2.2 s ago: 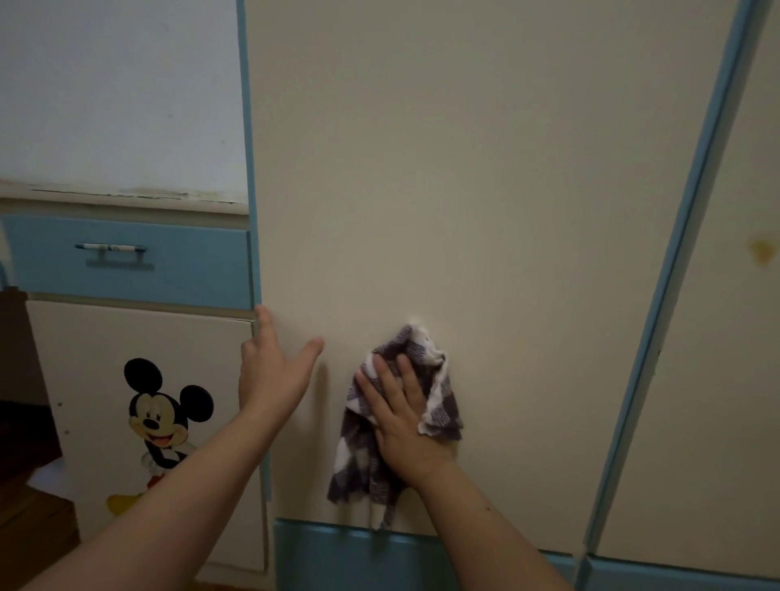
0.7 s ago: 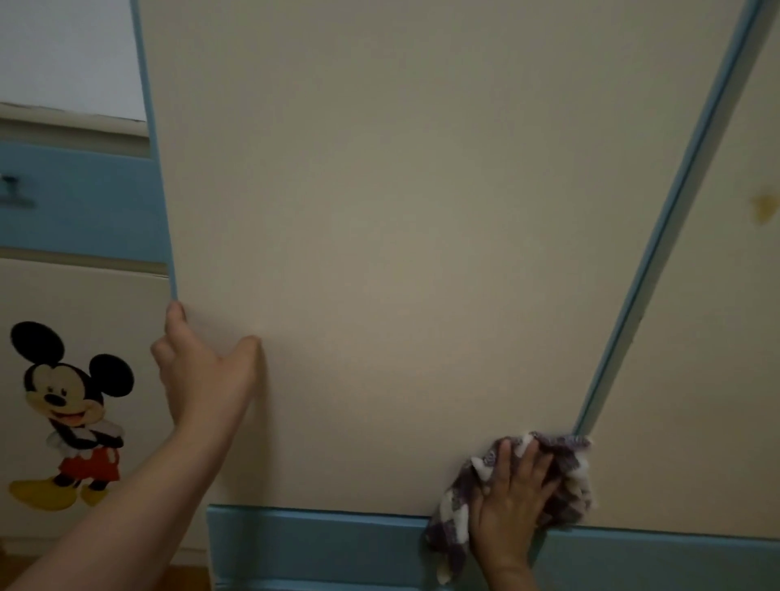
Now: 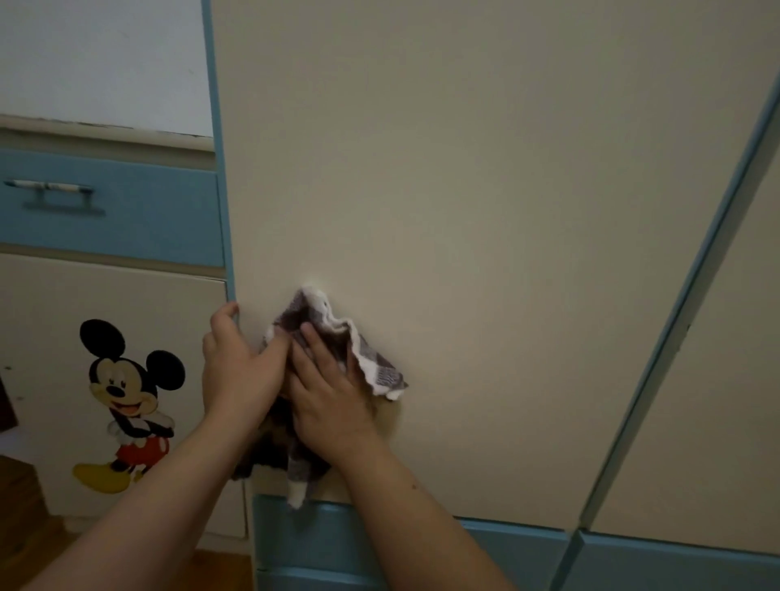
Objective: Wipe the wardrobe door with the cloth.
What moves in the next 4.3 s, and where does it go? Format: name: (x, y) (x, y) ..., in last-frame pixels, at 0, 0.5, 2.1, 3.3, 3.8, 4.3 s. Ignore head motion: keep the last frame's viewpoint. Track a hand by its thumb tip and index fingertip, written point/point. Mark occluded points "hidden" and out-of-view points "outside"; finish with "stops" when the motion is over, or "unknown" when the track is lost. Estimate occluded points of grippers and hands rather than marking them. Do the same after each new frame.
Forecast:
purple and white checkered cloth: (317, 390) (529, 256) outside outside hidden hidden
left hand: (281, 325)/(234, 297) (269, 299)/(235, 297) unknown
right hand: (299, 389)/(281, 344) (505, 222)/(538, 166) outside unknown

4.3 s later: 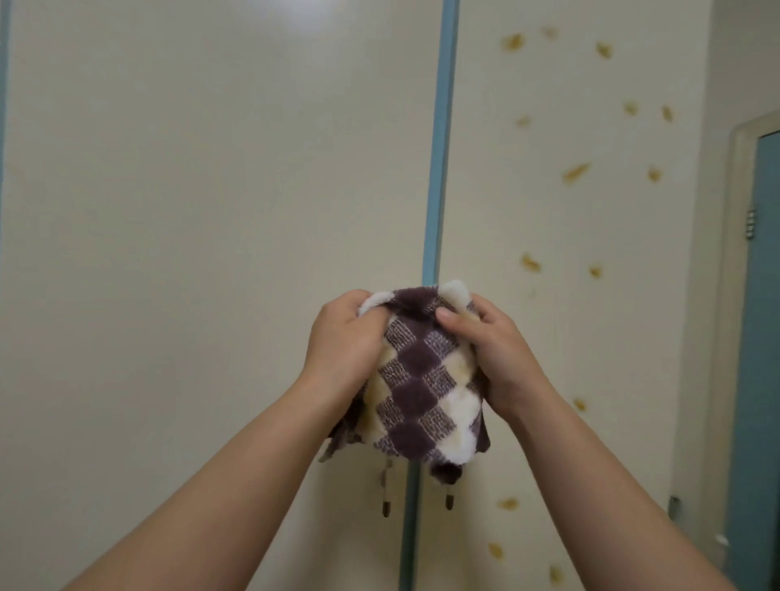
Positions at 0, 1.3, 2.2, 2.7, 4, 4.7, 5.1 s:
purple and white checkered cloth: (414, 378) (561, 320) (530, 324) (532, 274) (556, 131) (555, 213) (531, 160)
left hand: (383, 302)/(390, 323) (482, 267)/(492, 269) (552, 322)/(517, 289) (553, 272)/(525, 235) (588, 132)/(578, 80) (570, 213)/(566, 162) (555, 159)/(543, 102)
right hand: (429, 316)/(426, 304) (603, 287)/(598, 284) (562, 323)/(541, 289) (558, 274)/(549, 242) (583, 134)/(586, 95) (580, 217)/(561, 175) (556, 157)/(553, 115)

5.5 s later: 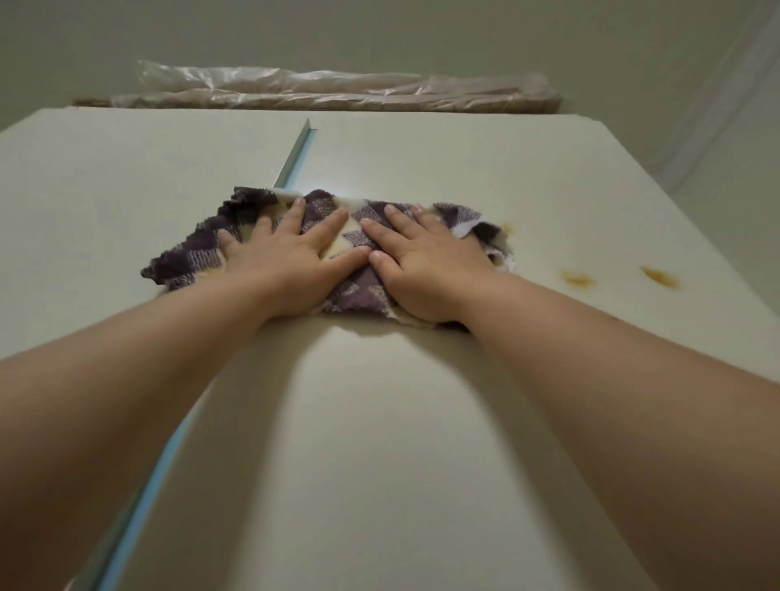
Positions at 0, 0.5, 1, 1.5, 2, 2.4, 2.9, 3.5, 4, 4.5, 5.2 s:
purple and white checkered cloth: (341, 253) (397, 231) (549, 230) (548, 210) (352, 206) (354, 209) (470, 205) (582, 235) (617, 308) (648, 390) outside
left hand: (366, 249)/(346, 206) (427, 224)/(404, 185) (590, 220)/(559, 180) (579, 202)/(546, 168) (373, 197)/(348, 168) (376, 206)/(348, 177) (502, 204)/(465, 173) (629, 234)/(583, 195) (679, 308)/(613, 245) (735, 393)/(643, 298) outside
right hand: (370, 246)/(363, 213) (428, 225)/(417, 194) (587, 222)/(571, 191) (582, 199)/(566, 171) (379, 193)/(372, 167) (381, 195)/(373, 167) (501, 195)/(494, 165) (632, 228)/(618, 194) (675, 303)/(660, 252) (724, 391)/(690, 316) outside

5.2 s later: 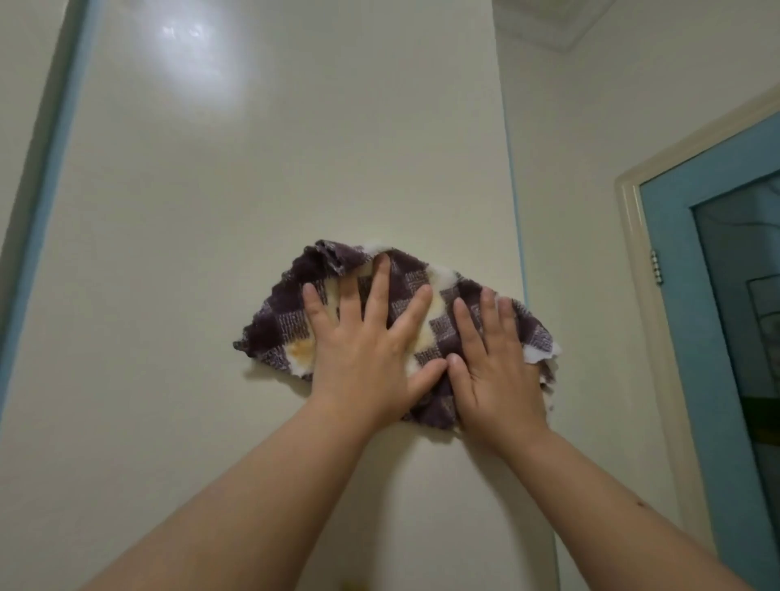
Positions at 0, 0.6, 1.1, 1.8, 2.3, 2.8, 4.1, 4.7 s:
purple and white checkered cloth: (405, 338) (409, 467) (403, 334) (421, 488) (392, 543) (220, 524) outside outside
left hand: (455, 352)/(431, 270) (441, 482)/(402, 402) (438, 346)/(411, 269) (450, 507)/(395, 428) (389, 553)/(356, 469) (195, 542)/(160, 455) outside/(438, 563) outside
right hand: (450, 352)/(466, 295) (449, 468)/(444, 408) (439, 345)/(436, 290) (461, 487)/(450, 418) (392, 515)/(406, 444) (203, 507)/(223, 428) outside/(479, 549) outside

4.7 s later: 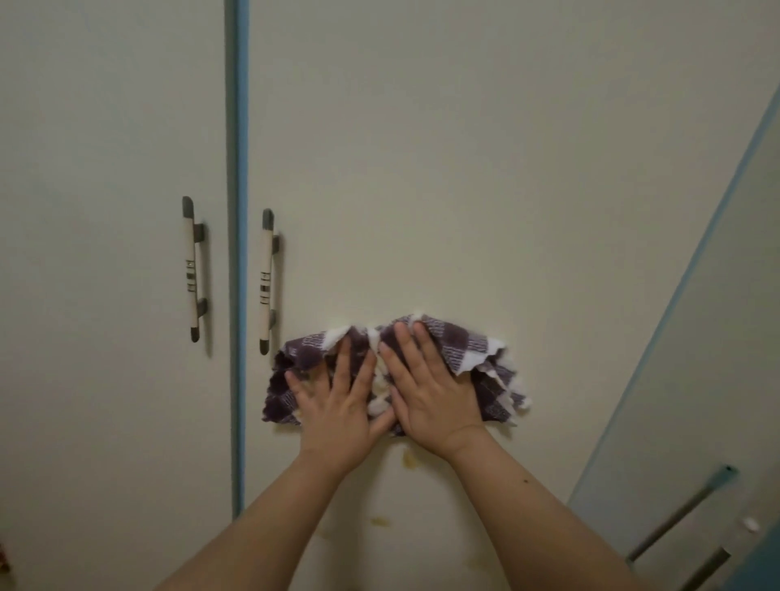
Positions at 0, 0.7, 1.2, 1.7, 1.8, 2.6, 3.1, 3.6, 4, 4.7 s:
purple and white checkered cloth: (392, 374) (379, 375) (517, 438) (475, 462) (440, 455) (306, 394) (364, 444) (482, 476) (419, 462) (388, 471)
left hand: (395, 402)/(366, 335) (391, 395)/(344, 330) (523, 465)/(495, 399) (466, 501)/(447, 445) (434, 491)/(412, 439) (305, 429)/(284, 370) (369, 493)/(354, 422) (460, 515)/(462, 451) (394, 505)/(396, 451) (339, 504)/(338, 454)
right hand: (392, 380)/(385, 333) (385, 381)/(370, 341) (529, 448)/(529, 403) (480, 462)/(480, 417) (447, 450)/(445, 409) (298, 404)/(297, 355) (374, 438)/(367, 396) (481, 475)/(476, 429) (407, 463)/(418, 413) (344, 445)/(362, 406)

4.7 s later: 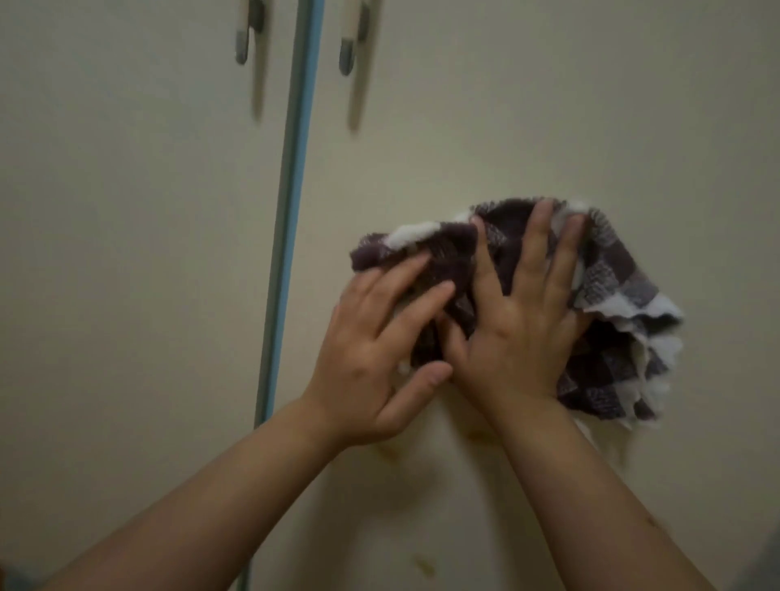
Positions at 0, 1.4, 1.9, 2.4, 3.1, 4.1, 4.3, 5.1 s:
purple and white checkered cloth: (530, 307) (454, 338) (483, 402) (379, 415) (403, 338) (480, 358) (446, 422) (494, 467)
left hand: (448, 339)/(443, 272) (270, 387)/(294, 324) (268, 383)/(290, 322) (273, 358)/(288, 318) (232, 338)/(295, 330) (302, 358)/(283, 320) (307, 384)/(286, 343) (318, 395)/(308, 361)
right hand: (444, 283)/(481, 215) (424, 344)/(417, 274) (427, 405)/(429, 328) (354, 417)/(330, 373) (348, 344)/(328, 280) (442, 366)/(421, 293) (402, 428)/(382, 372) (473, 460)/(456, 413)

